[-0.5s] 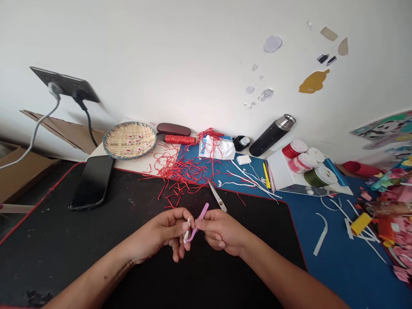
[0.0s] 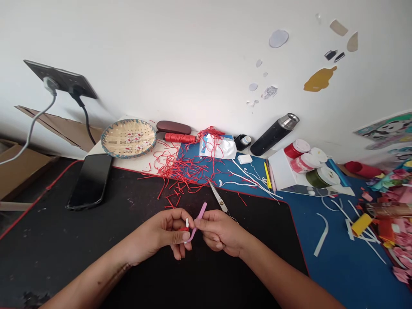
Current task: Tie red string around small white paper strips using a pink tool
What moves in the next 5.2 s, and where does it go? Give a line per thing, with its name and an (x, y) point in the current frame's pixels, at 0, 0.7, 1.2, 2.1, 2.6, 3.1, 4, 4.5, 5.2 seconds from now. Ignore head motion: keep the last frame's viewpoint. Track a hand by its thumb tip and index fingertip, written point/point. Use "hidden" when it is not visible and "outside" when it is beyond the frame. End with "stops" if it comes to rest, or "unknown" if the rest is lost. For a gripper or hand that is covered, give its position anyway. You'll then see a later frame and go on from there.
pink tweezers: (198, 222) (192, 223) (187, 229) (192, 264) (194, 260) (195, 250) (199, 232) (203, 215) (200, 214)
white paper strips tied with red string: (187, 229) (180, 223) (173, 218) (175, 224) (176, 223) (176, 219) (181, 223) (183, 229) (185, 231)
left hand: (196, 233)/(192, 231) (188, 230)/(185, 225) (180, 216)/(182, 214) (181, 222)/(181, 222) (183, 224)/(182, 223) (183, 219)/(183, 218) (186, 216)/(187, 219) (188, 222)/(187, 227) (192, 224)/(192, 228)
right hand: (193, 220)/(197, 229) (196, 222)/(194, 212) (185, 230)/(184, 237) (183, 243)/(183, 262) (185, 241)/(185, 258) (190, 225)/(182, 245) (191, 229)/(181, 229) (193, 220)/(192, 227) (191, 215)/(196, 225)

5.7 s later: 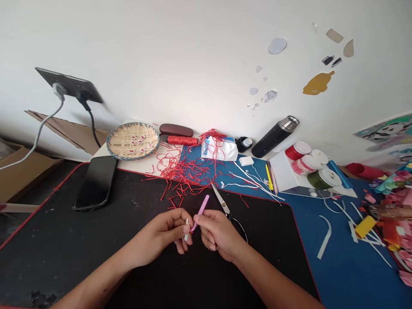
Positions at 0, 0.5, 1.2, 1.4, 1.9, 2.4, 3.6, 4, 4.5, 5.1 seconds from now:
pink tweezers: (201, 213) (201, 211) (213, 197) (206, 195) stops
white paper strips tied with red string: (187, 230) (185, 227) (178, 214) (178, 212) (186, 214) (188, 213) stops
left hand: (195, 226)/(192, 230) (194, 223)/(190, 228) (181, 204)/(185, 211) (180, 203)/(182, 206) (187, 208)/(184, 210) (190, 212)/(189, 205) (189, 218)/(189, 225) (192, 216)/(189, 222) stops
right hand: (193, 214)/(198, 226) (193, 211)/(197, 225) (204, 200)/(200, 204) (203, 198)/(200, 187) (192, 214)/(190, 214) (193, 214)/(190, 217) (192, 217)/(190, 223) (194, 214)/(191, 219) stops

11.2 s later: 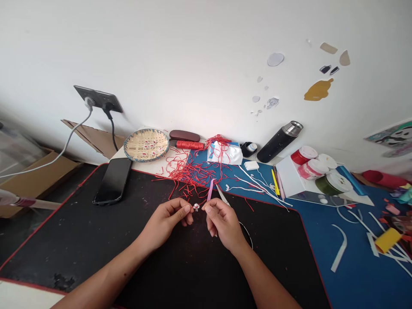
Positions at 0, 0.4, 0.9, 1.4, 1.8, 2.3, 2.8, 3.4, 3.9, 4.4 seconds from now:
white paper strips tied with red string: (196, 207) (194, 206) (196, 212) (196, 215) (198, 215) (199, 218) (199, 220) (198, 222) (196, 210) (196, 211)
left hand: (194, 206)/(192, 216) (195, 207)/(194, 218) (195, 206)/(196, 206) (197, 212)/(197, 213) (202, 221)/(199, 218) (204, 223)/(198, 225) (204, 224)/(198, 227) (202, 221)/(198, 219) (199, 214)/(197, 208) (200, 214)/(195, 213)
right hand: (206, 205)/(204, 211) (199, 212)/(194, 209) (200, 211)/(199, 217) (198, 214)/(196, 219) (202, 208)/(200, 216) (202, 208)/(202, 218) (201, 208)/(203, 218) (199, 211)/(200, 220) stops

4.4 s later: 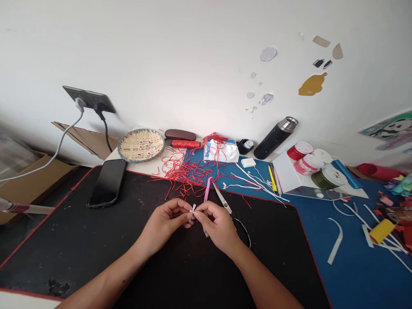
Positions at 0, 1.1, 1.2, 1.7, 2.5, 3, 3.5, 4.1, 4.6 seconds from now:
white paper strips tied with red string: (193, 210) (193, 211) (193, 211) (193, 211) (195, 214) (193, 222) (195, 218) (195, 217) (195, 214)
left hand: (196, 213)/(192, 212) (198, 217)/(194, 214) (198, 217)/(194, 214) (197, 216)/(194, 214) (199, 218)/(196, 215) (198, 214)/(198, 221) (201, 219)/(196, 224) (201, 224)/(199, 223) (200, 219)/(194, 225)

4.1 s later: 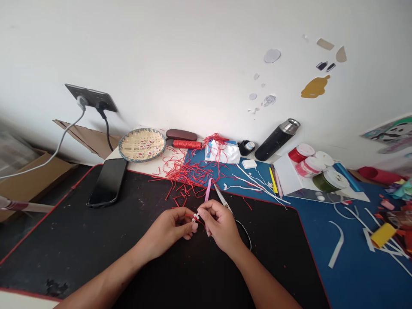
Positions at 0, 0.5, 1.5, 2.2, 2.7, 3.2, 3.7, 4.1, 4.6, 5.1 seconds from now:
white paper strips tied with red string: (196, 218) (195, 215) (192, 215) (184, 204) (194, 215) (191, 210) (190, 209) (188, 205) stops
left hand: (202, 226)/(200, 224) (201, 220)/(194, 226) (198, 217)/(193, 221) (190, 204)/(188, 211) (200, 222)/(197, 221) (196, 215)/(194, 213) (195, 214)/(194, 213) (191, 210)/(190, 210) stops
right hand: (199, 208)/(199, 214) (201, 207)/(198, 213) (197, 212)/(195, 217) (193, 217)/(192, 221) (198, 210)/(197, 217) (197, 211)/(196, 216) (196, 210)/(196, 217) (194, 211)/(195, 218) (200, 207)/(206, 201) (205, 201)/(203, 198)

